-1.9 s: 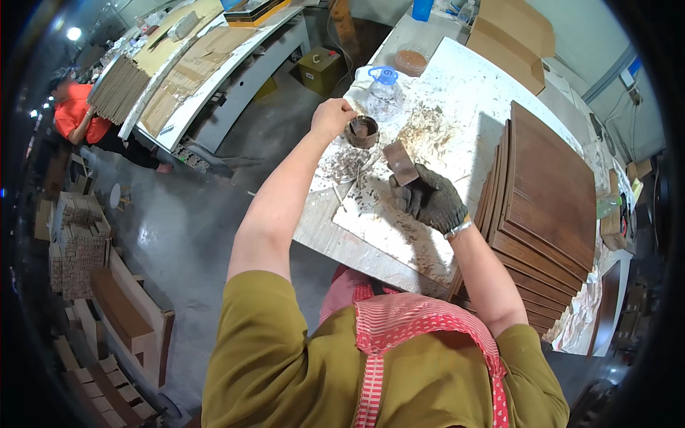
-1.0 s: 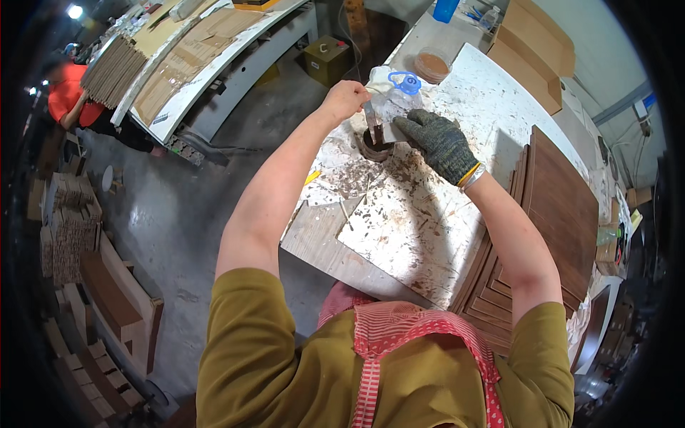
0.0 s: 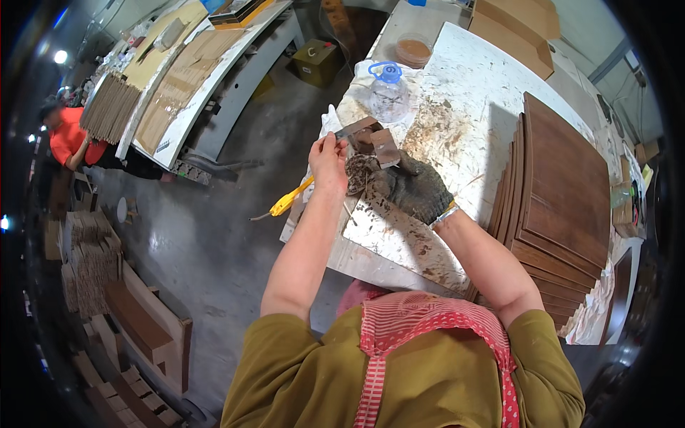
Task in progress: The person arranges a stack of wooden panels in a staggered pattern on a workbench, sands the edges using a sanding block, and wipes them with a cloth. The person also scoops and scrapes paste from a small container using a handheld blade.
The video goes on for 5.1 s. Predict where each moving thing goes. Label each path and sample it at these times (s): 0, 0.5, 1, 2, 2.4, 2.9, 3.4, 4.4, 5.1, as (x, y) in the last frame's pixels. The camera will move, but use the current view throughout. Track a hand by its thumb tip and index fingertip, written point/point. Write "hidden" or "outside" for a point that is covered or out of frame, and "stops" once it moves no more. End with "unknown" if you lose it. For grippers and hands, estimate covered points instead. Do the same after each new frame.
sanding block: (384, 148) (381, 143) (370, 129) (482, 241) (544, 348) (532, 337) (481, 334) (467, 322) (523, 321)
left hand: (333, 133)/(334, 136) (335, 134)/(337, 139) (347, 119)/(342, 123) (409, 123)/(406, 116) (537, 178)/(539, 166) (532, 166)/(536, 158) stops
right hand: (403, 152)/(383, 152) (404, 148)/(383, 148) (377, 143)/(383, 126) (498, 258)/(474, 240) (540, 352)/(548, 350) (524, 344)/(539, 339) (472, 346)/(493, 331) (461, 336)/(478, 319) (515, 330)/(532, 322)

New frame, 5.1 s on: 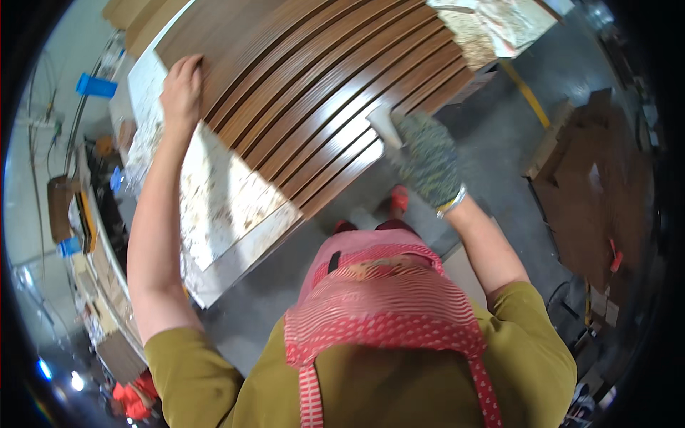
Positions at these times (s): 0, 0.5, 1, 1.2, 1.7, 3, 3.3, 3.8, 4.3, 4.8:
sanding block: (384, 125) (456, 73) (374, 115) (280, 217) (454, 33) (276, 166) (409, 43) (392, 37) (346, 71) (364, 37)
left hand: (197, 68)/(199, 56) (197, 71)/(200, 58) (198, 70)/(201, 57) (200, 70)/(201, 58) (195, 74)/(199, 60) (203, 71)/(205, 56) (202, 58)/(196, 44) (206, 61)/(203, 45) stops
right hand: (391, 142)/(394, 112) (455, 83)/(467, 66) (381, 132)/(386, 103) (297, 222)/(283, 195) (455, 44)/(468, 27) (293, 183)/(284, 150) (408, 58)/(419, 33) (399, 53)/(406, 29) (350, 90)/(357, 57) (374, 55)/(379, 30)

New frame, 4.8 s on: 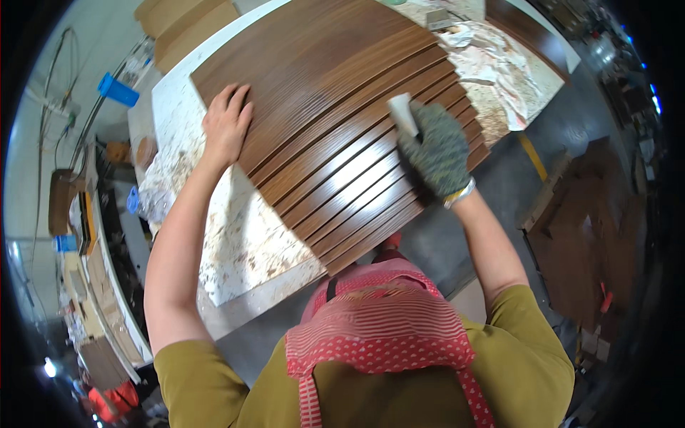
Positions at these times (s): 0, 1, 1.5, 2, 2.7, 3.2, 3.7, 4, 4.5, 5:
sanding block: (402, 114) (338, 131) (453, 56) (311, 129) (185, 265) hidden hidden hidden hidden hidden
stained white cloth: (495, 64) (495, 64) (495, 64) (495, 64) (495, 64) (495, 64) (473, 63) (488, 66) (473, 46) (475, 71)
left hand: (249, 106)/(245, 86) (252, 106)/(247, 87) (249, 110)/(245, 90) (250, 108)/(246, 89) (160, 225)/(164, 206) (221, 144)/(218, 122) (236, 109)/(229, 91) (237, 108)/(231, 88) (245, 104)/(238, 85) (248, 101)/(242, 81)
right hand: (409, 133)/(416, 109) (347, 143)/(351, 120) (454, 63)/(464, 48) (319, 146)/(324, 114) (196, 274)/(195, 260) (389, 136)/(378, 115) (487, 51)/(493, 44) (505, 67)/(499, 48) (482, 53)/(488, 40) (466, 49)/(470, 47)

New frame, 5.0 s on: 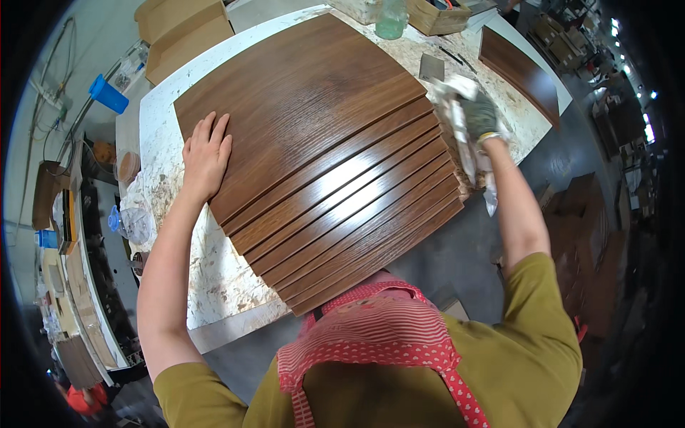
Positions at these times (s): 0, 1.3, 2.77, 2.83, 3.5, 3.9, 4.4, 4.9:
stained white cloth: (460, 120) (311, 164) (458, 159) (475, 163) (401, 163) (303, 239) (377, 217) (325, 281)
left hand: (227, 139)/(223, 116) (229, 137)/(225, 115) (227, 139)/(222, 116) (227, 139)/(222, 115) (240, 130)/(233, 108) unknown
right hand: (454, 97)/(458, 94) (318, 213)/(308, 200) (454, 146)/(450, 134) (467, 139)/(464, 129) (366, 168)/(369, 140) (264, 271)/(257, 230) (363, 218)/(372, 181) (273, 297)/(261, 273)

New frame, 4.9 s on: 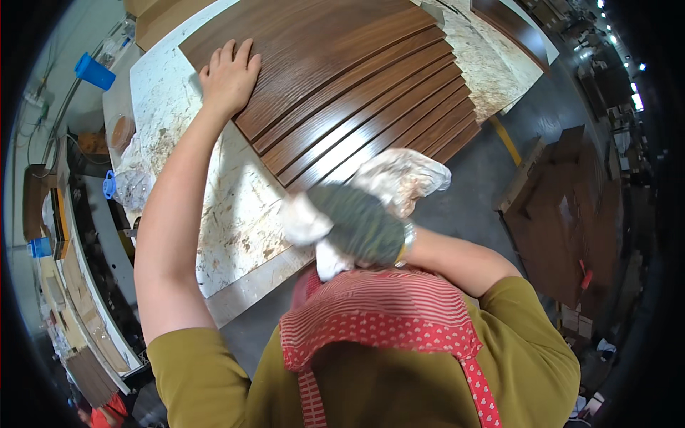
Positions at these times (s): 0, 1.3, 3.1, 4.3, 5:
stained white cloth: (364, 203) (479, 111) (395, 179) (425, 175) (380, 214)
right hand: (312, 226)/(295, 199) (481, 97)/(476, 82) (412, 183)/(397, 155) (421, 171)/(415, 145) (399, 208)/(392, 188)

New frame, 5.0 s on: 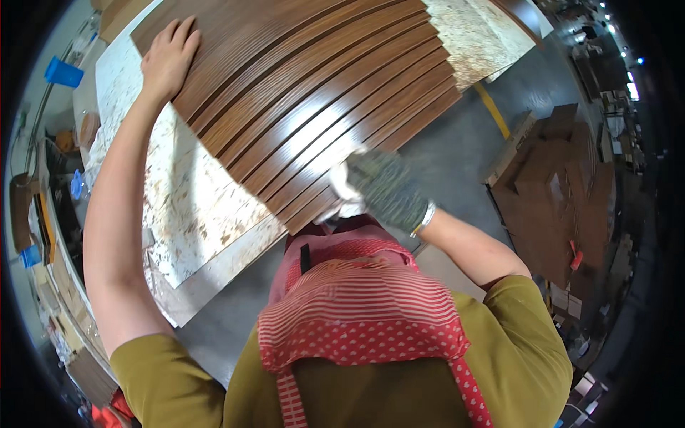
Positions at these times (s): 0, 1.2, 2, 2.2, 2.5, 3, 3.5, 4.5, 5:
stained white cloth: (344, 193) (451, 106) (287, 237) (355, 197) (316, 229) (404, 151) (447, 129) (345, 217) (327, 222)
left hand: (193, 38)/(188, 17) (188, 39)/(183, 21) (200, 30)/(189, 17) (202, 30)/(192, 17) (201, 28)/(191, 16) (193, 33)/(187, 16) (183, 40)/(180, 22) (196, 31)/(187, 18) (203, 28)/(192, 16)
right hand: (365, 185)/(356, 163) (458, 101)/(457, 75) (308, 251)/(295, 224) (345, 191)/(353, 153) (317, 243)/(310, 219) (396, 171)/(393, 146) (470, 123)/(470, 103) (335, 241)/(332, 191) (336, 242)/(332, 211)

